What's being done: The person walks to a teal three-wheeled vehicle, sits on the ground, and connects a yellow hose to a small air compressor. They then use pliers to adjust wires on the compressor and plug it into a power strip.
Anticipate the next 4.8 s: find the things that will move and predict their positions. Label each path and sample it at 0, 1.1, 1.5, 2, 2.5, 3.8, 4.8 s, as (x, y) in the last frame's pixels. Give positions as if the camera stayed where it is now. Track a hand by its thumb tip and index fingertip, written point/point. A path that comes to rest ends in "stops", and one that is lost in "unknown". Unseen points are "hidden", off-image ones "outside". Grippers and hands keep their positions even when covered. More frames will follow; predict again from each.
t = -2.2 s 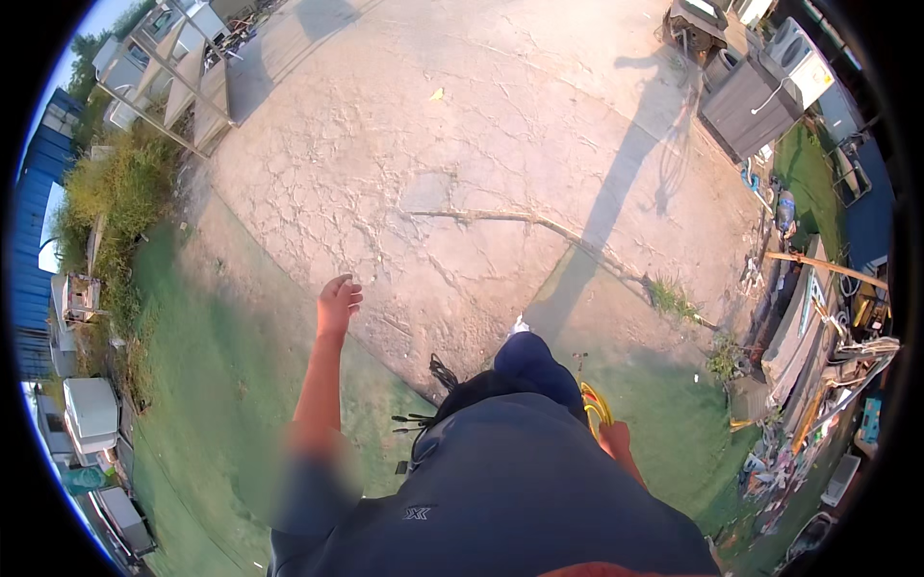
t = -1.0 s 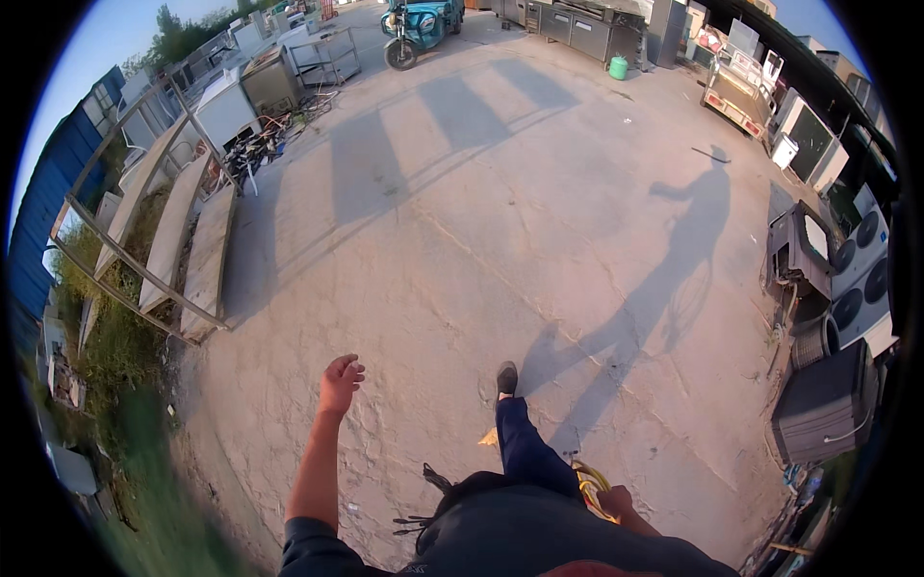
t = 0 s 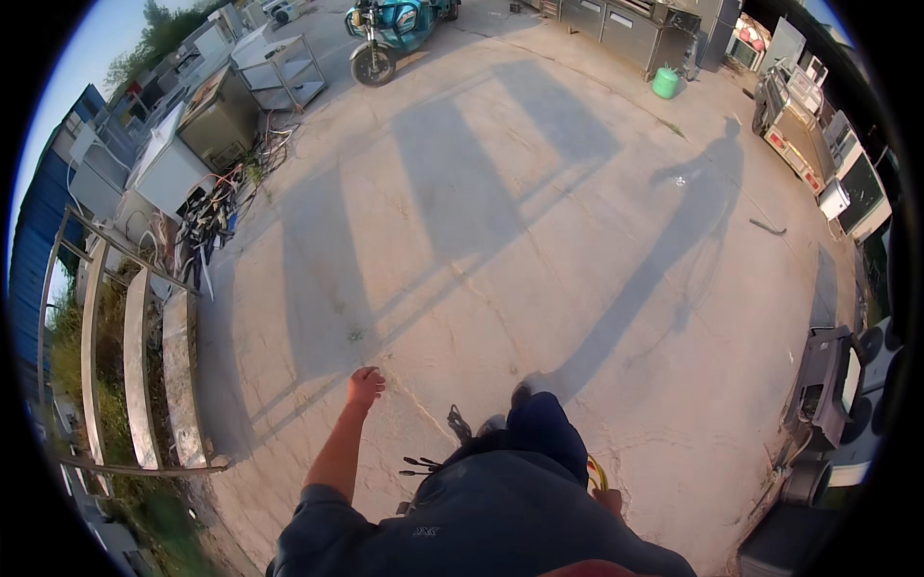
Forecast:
yellow hose with pressure gauge: (596, 475) (624, 209) (614, 138) (596, 75) (582, 46) outside (476, 4)
left hand: (377, 372)/(379, 371) (462, 126)/(462, 131) (479, 98)/(479, 102) (501, 73)/(502, 74) (483, 21)/(484, 24) outside unknown
right hand: (594, 488)/(598, 499) (626, 209)/(635, 218) (612, 135)/(617, 139) (596, 69)/(601, 72) (581, 37)/(587, 42) outside outside/(479, 1)

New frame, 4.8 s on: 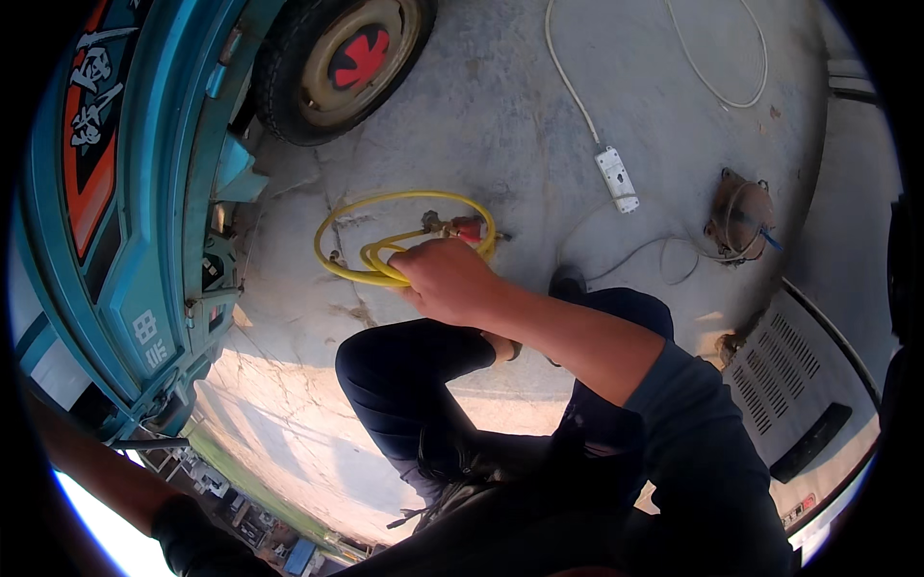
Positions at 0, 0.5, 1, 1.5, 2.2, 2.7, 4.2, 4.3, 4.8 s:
yellow hose with pressure gauge: (404, 238) (375, 239) (560, 176) (560, 176) (560, 176) (560, 176) (479, 207) (470, 213) (487, 212)
white power strip: (616, 179) (616, 179) (613, 154) (605, 176) (624, 163) (613, 151) stops
right hand: (403, 288)/(411, 276) (389, 277)/(385, 274) (599, 142)/(600, 132) (627, 253)/(628, 253) (619, 187)/(637, 180) (614, 175)/(631, 170) (542, 131)/(547, 128) (538, 134)/(540, 132) (510, 77)/(499, 93)

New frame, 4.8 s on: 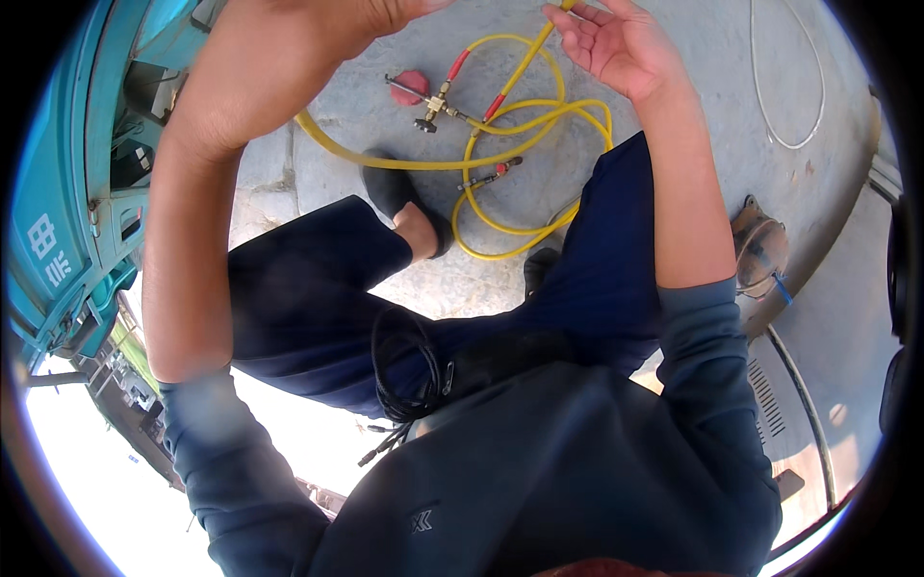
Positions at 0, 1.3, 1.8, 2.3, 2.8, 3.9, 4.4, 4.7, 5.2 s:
yellow hose with pressure gauge: (498, 137) (635, 195) (614, 225) (620, 250) (614, 282) (613, 267) (598, 270) stops
small rusty compressor: (759, 252) (759, 252) (759, 252) (759, 252) (755, 251) (754, 213) (752, 205) stops
left hand: outside (731, 209)/(733, 199) (680, 244)/(685, 233) (661, 251)/(663, 241) (628, 262)/(632, 252) (636, 233)/(643, 222) (657, 265)/(653, 246) (667, 278)/(663, 261) (669, 297)/(667, 280)
right hand: outside/(566, 3) (689, 272)/(692, 274) (706, 268)/(705, 261) (723, 284)/(718, 281) (734, 265)/(733, 271) (744, 200)/(729, 229) (697, 241)/(696, 251) (703, 225)/(700, 221) (710, 232)/(709, 225)

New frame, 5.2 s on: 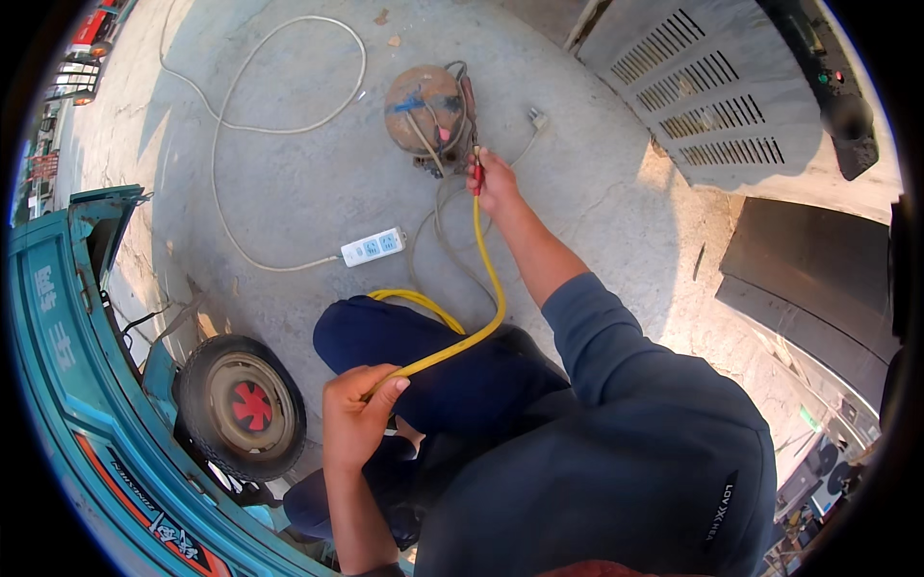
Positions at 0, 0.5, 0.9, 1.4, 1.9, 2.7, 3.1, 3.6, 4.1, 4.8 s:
left hand: (405, 381)/(399, 372) (404, 378)/(398, 368) (402, 378)/(397, 370) (400, 377)/(396, 368) (405, 376)/(400, 367) (410, 380)/(406, 372) (411, 380)/(408, 370) (418, 389)/(411, 378) (417, 395)/(409, 382) (414, 388)/(407, 376)

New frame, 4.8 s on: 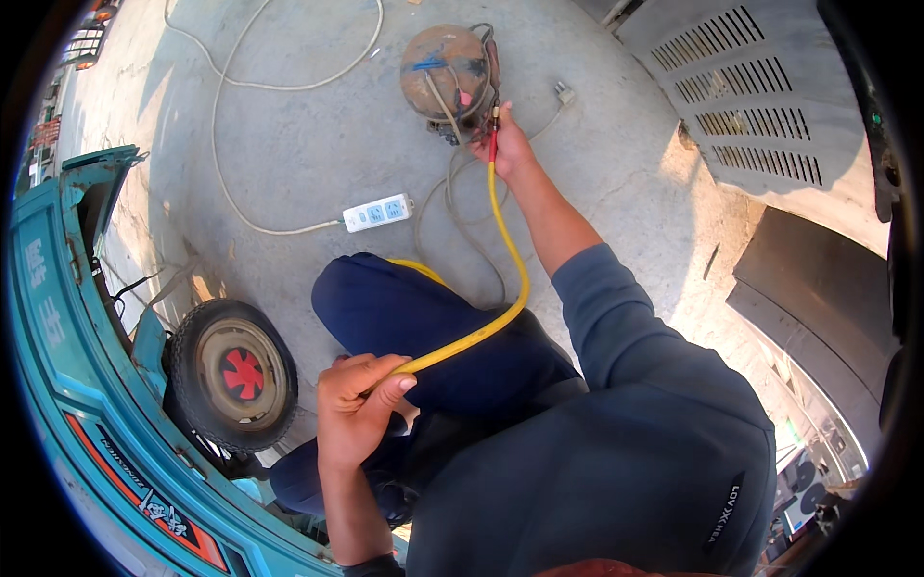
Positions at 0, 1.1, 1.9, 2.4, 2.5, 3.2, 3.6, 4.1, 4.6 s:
yellow hose with pressure gauge: (488, 329) (489, 334) (421, 312) (445, 358) (439, 360) (464, 409) (465, 414) (454, 425) (458, 431)
grey plug with cord: (564, 94) (564, 94) (567, 96) (487, 214) (495, 214) (523, 176) (492, 221) (361, 86) hidden
left hand: (415, 377)/(408, 362) (413, 372)/(407, 359) (331, 354)/(323, 333) (383, 398)/(376, 377) (381, 399)/(374, 377) (518, 397)/(527, 382) (513, 401)/(518, 383) (502, 410)/(502, 394) (500, 408)/(502, 398)
right hand: (507, 100)/(482, 113) (512, 97)/(490, 111) (578, 107)/(573, 85) (494, 205)/(496, 186) (491, 200)/(497, 193) (550, 173)/(539, 156) (510, 221)/(499, 206) (344, 78)/(360, 77) (224, 107)/(195, 105)

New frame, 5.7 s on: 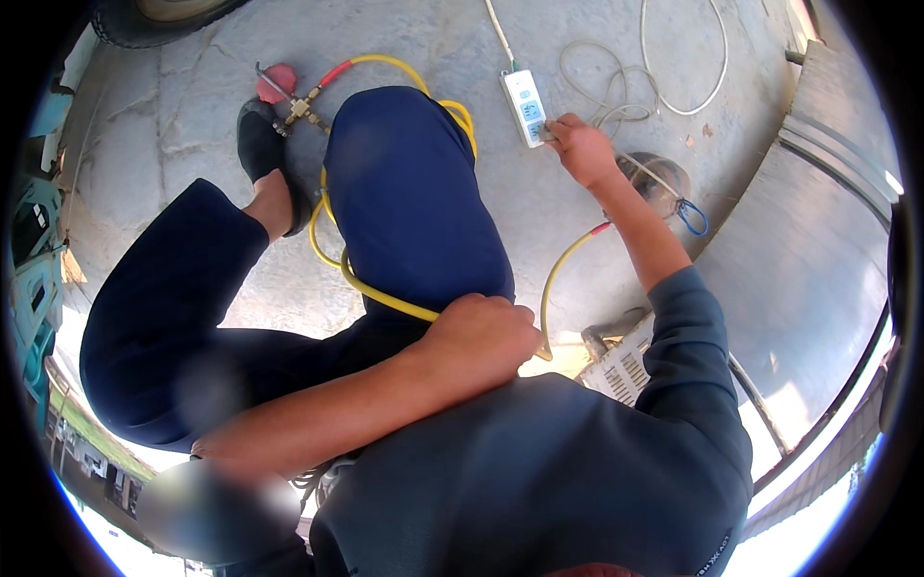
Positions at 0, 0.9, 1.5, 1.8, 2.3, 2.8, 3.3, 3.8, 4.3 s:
yellow hose with pressure gauge: (375, 293) (331, 220) (360, 172) (347, 163) (321, 134) (310, 249) (271, 244) (287, 223) (303, 217)
left hand: (509, 356)/(515, 350) (506, 187)/(515, 168) (323, 79)/(298, 114) (301, 74)/(296, 96) outside/(217, 1) (216, 6)/(311, 3) (216, 1)/outside outside outside
right hand: (551, 143)/(547, 125) (558, 148)/(552, 138) (550, 149)/(548, 146) (542, 143)/(541, 140) (557, 98)/(571, 94) outside/(283, 29) outside/(249, 13) outside outside

